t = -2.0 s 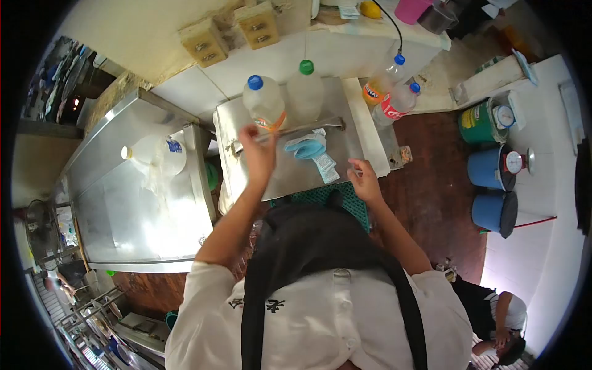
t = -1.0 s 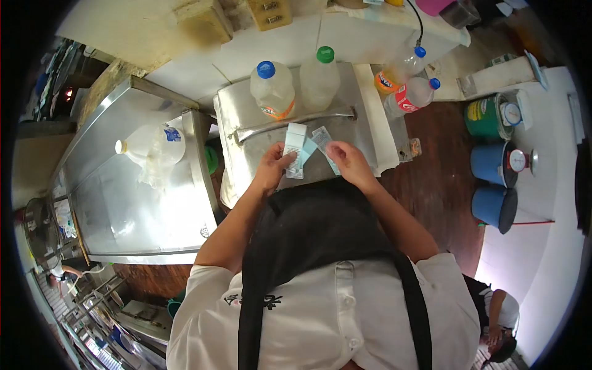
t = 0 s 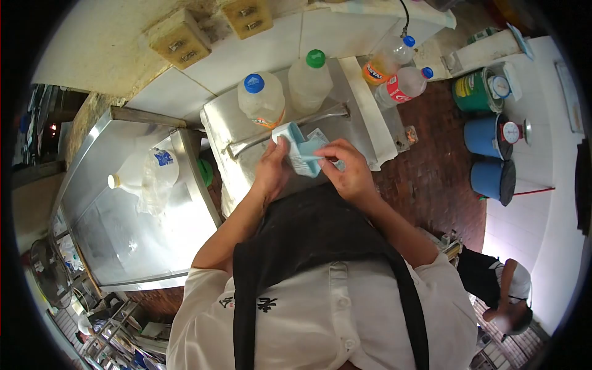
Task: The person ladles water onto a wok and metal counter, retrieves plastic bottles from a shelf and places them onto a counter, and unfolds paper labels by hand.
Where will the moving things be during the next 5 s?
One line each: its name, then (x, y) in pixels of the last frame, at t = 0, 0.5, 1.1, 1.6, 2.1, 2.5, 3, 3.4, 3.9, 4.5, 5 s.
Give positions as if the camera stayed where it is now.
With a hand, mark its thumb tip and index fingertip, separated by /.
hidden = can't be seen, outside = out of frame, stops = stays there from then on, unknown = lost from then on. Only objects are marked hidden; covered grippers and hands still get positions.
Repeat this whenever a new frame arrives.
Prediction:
folded white and blue label strip: (300, 151) (302, 159) (306, 157) (306, 158) (310, 150) (286, 171) (295, 171) (294, 158) (303, 138) stops
printed paper label strip: (321, 142) (321, 142) (321, 142) (321, 142) (323, 145) (325, 147) (325, 147) (340, 149) stops
left hand: (279, 137)/(292, 130) (279, 134)/(302, 130) (280, 132)/(303, 130) (276, 131)/(297, 122) (313, 151)/(312, 131) (283, 175)/(281, 162) (288, 174)/(289, 163) (289, 158)/(291, 150) (301, 136)/(303, 125) (304, 136)/(306, 126) (301, 136)/(304, 120)
right hand: (322, 160)/(319, 150) (321, 152)/(320, 141) (321, 153)/(318, 143) (322, 154)/(319, 141) (331, 142)/(329, 128) (334, 155)/(340, 134) (331, 154)/(336, 143) (348, 148)/(352, 141) (348, 146)/(350, 130) (348, 143)/(351, 123) (349, 147)/(350, 133)

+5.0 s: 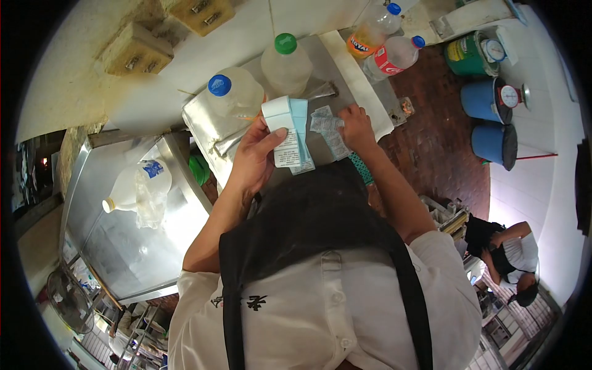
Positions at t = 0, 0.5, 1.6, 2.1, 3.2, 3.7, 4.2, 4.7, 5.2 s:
folded white and blue label strip: (288, 132) (297, 129) (334, 122) (325, 124) (325, 114) (325, 114) (325, 114) (325, 114) hidden
left hand: (283, 132)/(285, 112) (294, 135)/(289, 126) (308, 142)/(307, 138) (321, 142)/(316, 129) (296, 154)/(300, 147) (283, 232)/(288, 233) (283, 278)/(291, 275) (253, 322)/(255, 318) (208, 347)/(207, 343)
right hand: (341, 129)/(340, 114) (318, 146)/(318, 129) (337, 121)/(341, 119) (335, 127)/(339, 118) (359, 132)/(360, 124) (319, 185)/(314, 178) (305, 261)/(299, 254) (251, 324)/(247, 321) (213, 323)/(211, 320)

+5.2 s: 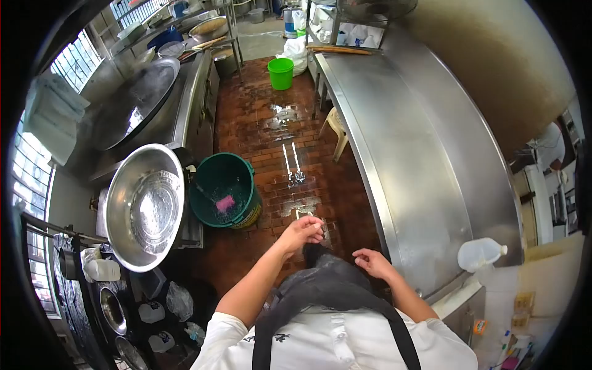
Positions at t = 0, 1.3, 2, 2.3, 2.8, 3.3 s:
left hand: (317, 224)/(320, 225) (269, 38)/(271, 39) (310, 9)/(312, 10) (335, 3)/(336, 1) (334, 6)/(338, 2) outside
right hand: (356, 261)/(355, 255) (293, 53)/(292, 52) (307, 20)/(308, 20) (322, 4)/(326, 3) (336, 7)/(341, 10) outside/(340, 2)

